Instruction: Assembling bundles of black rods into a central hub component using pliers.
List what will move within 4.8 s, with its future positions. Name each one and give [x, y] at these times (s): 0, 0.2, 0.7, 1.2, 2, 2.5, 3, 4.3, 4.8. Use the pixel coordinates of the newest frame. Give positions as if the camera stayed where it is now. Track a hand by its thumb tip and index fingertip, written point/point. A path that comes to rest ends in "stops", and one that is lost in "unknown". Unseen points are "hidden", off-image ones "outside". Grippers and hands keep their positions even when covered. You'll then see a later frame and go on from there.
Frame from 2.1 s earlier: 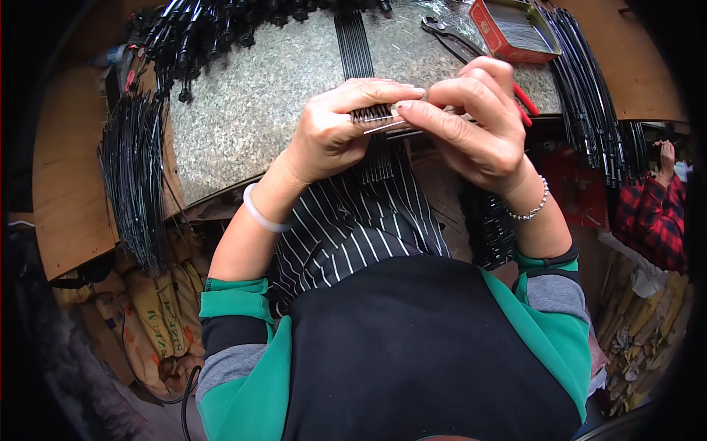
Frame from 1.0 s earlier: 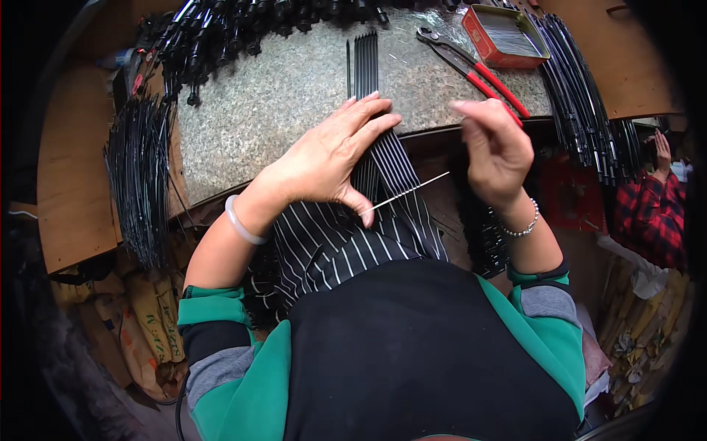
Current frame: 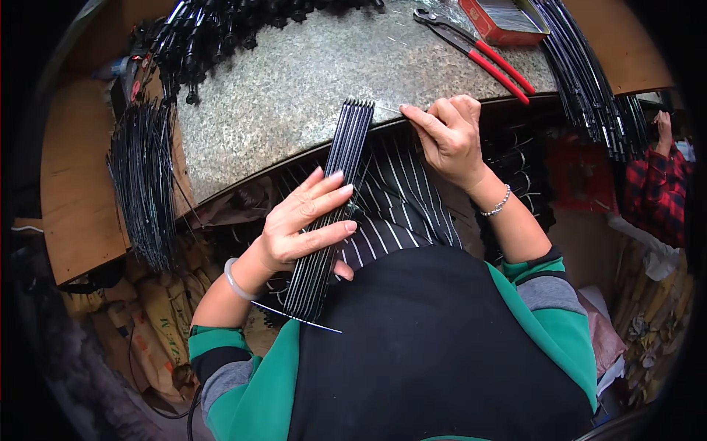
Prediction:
bundle of thin black umbrella ribs: [329, 209] [326, 210] [326, 210] [331, 207] [441, 80] [419, 83] [398, 103] [350, 106] [356, 109]
metal umbrella shaft with black hub: hidden hidden hidden hidden outside [63, 101] [266, 131] [319, 126] [332, 119]
thin silver wire: [298, 319] [291, 318] [286, 317] [282, 314] [409, 4] [370, 5] [364, 37] [344, 47] [341, 37]
thin silver wire: [387, 109] [384, 109] [375, 113] [369, 110] hidden hidden hidden hidden hidden
left hand: [350, 271]/[355, 223] [344, 272]/[349, 220] [334, 275]/[347, 228] [335, 279]/[347, 228] [285, 6]/outside unknown
right hand: [416, 123]/[404, 110] [412, 122]/[400, 109] [408, 128]/[390, 113] [377, 145]/[378, 104] [420, 120]/[390, 111] [422, 110]/[374, 107] [397, 139]/[362, 150] [346, 123]/[330, 111] [354, 120]/[327, 104]

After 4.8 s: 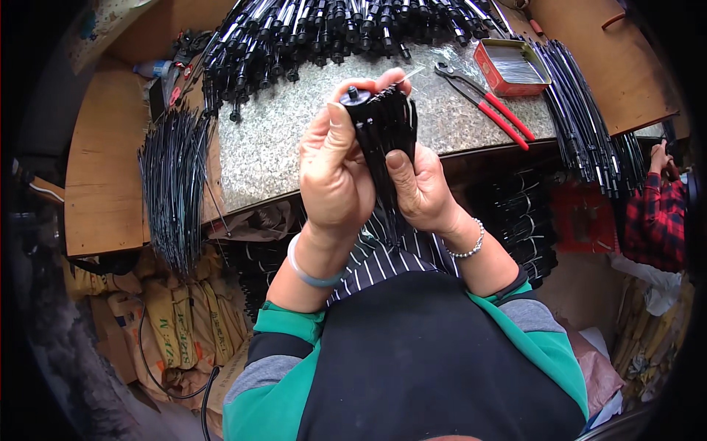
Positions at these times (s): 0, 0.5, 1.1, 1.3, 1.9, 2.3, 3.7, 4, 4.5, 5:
bundle of thin black umbrella ribs: [387, 149] [383, 145] [382, 148] [376, 149] [374, 148] [383, 160] [344, 190] [365, 206] [314, 171] [314, 162]
metal umbrella shaft with black hub: [370, 154] [369, 150] [371, 151] [371, 152] [361, 149] [370, 160] [342, 180] [366, 202] [313, 161] [313, 153]
red-handled pliers: [482, 100] [482, 100] [482, 100] [482, 100] [482, 100] [482, 100] [482, 100] [482, 100] [480, 93] [416, 168]
thin silver wire: [381, 92] [391, 95] [390, 96] [385, 97] [369, 108] [386, 106] [368, 162] [389, 198] [339, 151] [332, 140]
left hand: [325, 97]/[364, 72] [353, 108]/[344, 77] [334, 119]/[339, 85] [328, 116]/[343, 83] [349, 108]/[341, 80] [357, 126]/[356, 90] [384, 153]/[376, 129] [401, 183]/[394, 145] [354, 142]/[356, 125] [348, 134]/[345, 120]
right hand: [384, 157]/[363, 142] [375, 154]/[378, 131] [386, 150]/[368, 133] [382, 155]/[370, 137] [379, 163]/[398, 128] [391, 154]/[392, 137] [380, 222]/[397, 130] [401, 190]/[405, 202] [491, 119]/[497, 112] [461, 218]/[458, 206]

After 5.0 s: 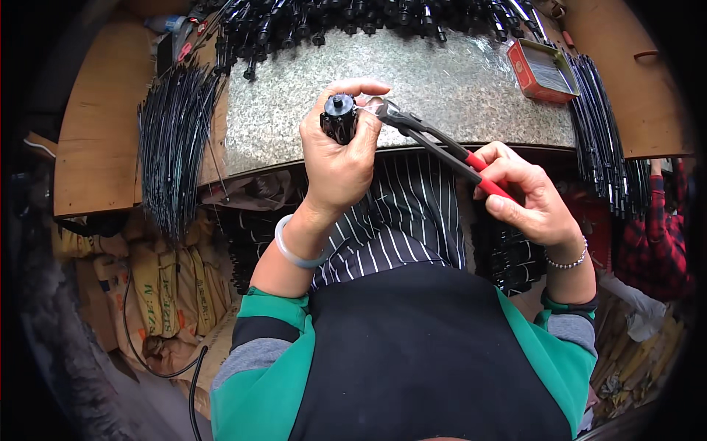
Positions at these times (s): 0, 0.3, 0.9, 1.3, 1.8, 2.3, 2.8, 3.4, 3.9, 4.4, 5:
bundle of thin black umbrella ribs: [339, 129] [344, 133] [358, 144] [362, 145] [364, 144] [346, 128] [465, 94] [399, 44] [431, 51] [422, 61] [411, 55]
metal umbrella shaft with black hub: [339, 119] [344, 122] [358, 133] [365, 134] [366, 133] [348, 132] [499, 121] outside outside outside outside
red-handled pliers: [451, 151] [453, 156] [449, 177] [458, 176] [449, 166] [471, 119] [521, 109] stops
thin silver wire: [363, 108] [367, 113] [380, 128] [385, 135] [386, 131] hidden hidden hidden hidden hidden hidden
left hand: [381, 104]/[379, 88] [388, 109]/[383, 91] [404, 124]/[415, 115] [411, 130]/[414, 111] [407, 132]/[417, 119] [388, 109]/[401, 72] [355, 81]/[418, 97] [437, 9]/outside outside outside [421, 3]/outside
right hand: [487, 211]/[483, 197] [485, 214]/[481, 196] [469, 221]/[475, 170] [480, 224]/[478, 186] [464, 203]/[454, 155] [496, 160]/[507, 137] [491, 122]/[485, 41] [400, 84]/[455, 7] [473, 24]/outside [437, 43]/[442, 17] [426, 49]/[438, 31]

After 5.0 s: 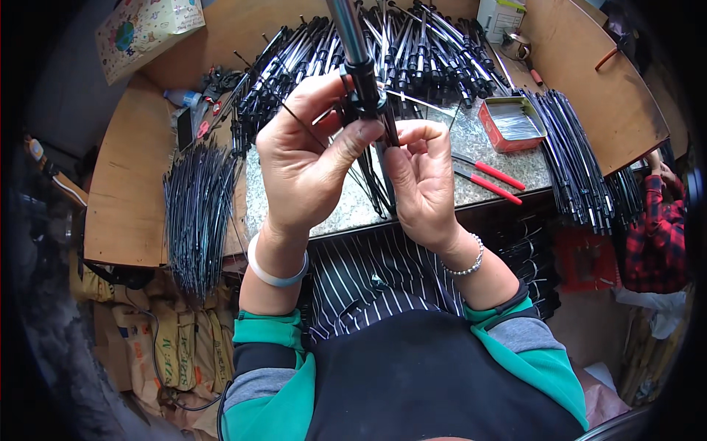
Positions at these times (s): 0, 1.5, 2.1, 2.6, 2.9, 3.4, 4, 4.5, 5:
bundle of thin black umbrella ribs: [376, 163] [379, 169] [378, 167] [388, 152] [407, 164] [397, 176] [400, 173] [375, 161] [367, 181]
metal umbrella shaft with black hub: [366, 94] [358, 109] [356, 95] [384, 91] [400, 88] [377, 103] [382, 102] [379, 108] [350, 131]
thin silver wire: [411, 100] [388, 143] [384, 123] [411, 105] [423, 112] [415, 114] [413, 109] [416, 112] [388, 140]
left hand: [375, 127]/[360, 75] [384, 149]/[343, 111] [388, 130]/[346, 93] [409, 152]/[326, 64] [366, 156]/[226, 50] [394, 147]/[386, 82] [398, 128]/[395, 65] [411, 140]/[398, 83] [399, 159]/[344, 94]
right hand: [389, 151]/[398, 133] [394, 181]/[391, 153] [385, 166]/[391, 128] [390, 161]/[399, 117] [412, 160]/[395, 114] [406, 169]/[399, 136] [395, 177]/[405, 160] [393, 179]/[410, 161] [408, 221]/[394, 185]

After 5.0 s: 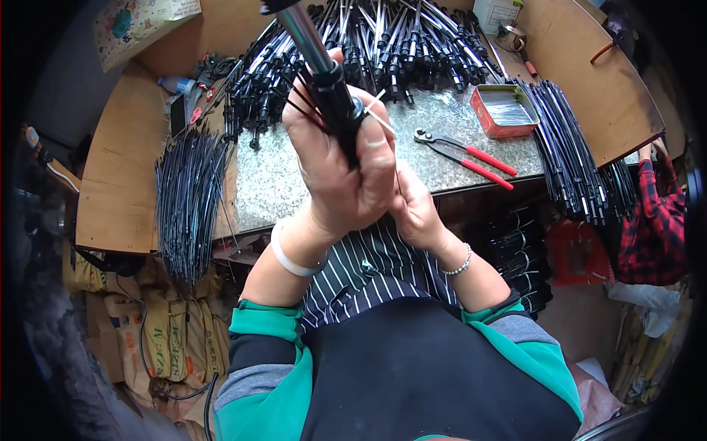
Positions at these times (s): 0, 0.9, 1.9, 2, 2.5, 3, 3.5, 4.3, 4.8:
bundle of thin black umbrella ribs: [351, 149] [338, 221] [337, 213] [338, 218] [336, 220] [335, 221] [344, 221] [388, 244] [553, 114]
metal umbrella shaft with black hub: [335, 99] [325, 198] [332, 191] [335, 198] [331, 199] [328, 201] [342, 198] [417, 269] [562, 133]
red-handled pliers: [464, 157] [464, 157] [414, 220] [414, 244] [406, 255] [400, 243] [416, 228] [455, 148] [455, 148]
thin silver wire: [373, 108] [350, 208] [348, 198] [351, 208] [346, 210] [344, 210] [356, 210] hidden hidden
left hand: [384, 127]/[330, 64] [367, 201]/[370, 172] [360, 194]/[367, 177] [363, 199]/[371, 181] [364, 205]/[373, 181] [362, 204]/[370, 183] [363, 208]/[377, 186] [426, 298]/[468, 270] [370, 271]/[378, 267]
right hand: [396, 198]/[382, 163] [450, 170]/[453, 173] [435, 248]/[440, 233] [438, 271]/[434, 256] [439, 294]/[415, 270] [422, 269]/[400, 220] [429, 242]/[442, 241] [403, 207]/[369, 244] [536, 127]/[548, 98]

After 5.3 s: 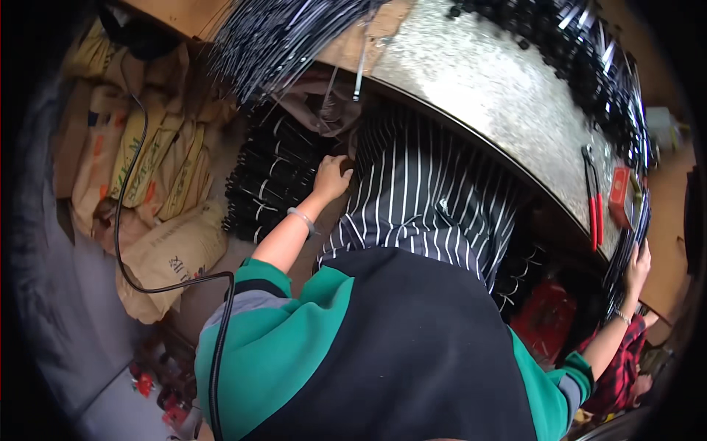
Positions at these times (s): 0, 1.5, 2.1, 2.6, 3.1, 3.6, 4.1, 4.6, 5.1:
white plastic tying strap: hidden [642, 241] [649, 228] [633, 238] [624, 274] [613, 304] [604, 247] [628, 265] [655, 288]
bundle of assembled black umbrella frames: [627, 251] [627, 251] [627, 251] [627, 251] [627, 251] [627, 251] [604, 242] [593, 256] [618, 298]
left hand: [351, 167]/[348, 156] [684, 208]/[682, 210] unknown
right hand: [637, 247]/[645, 241] [628, 210]/[633, 170] [621, 225]/[599, 221] [600, 253]/[577, 252] [502, 279]/[496, 271] [631, 292]/[634, 281] [624, 240]/[626, 236] [634, 253]/[625, 255] [654, 283]/[649, 273]

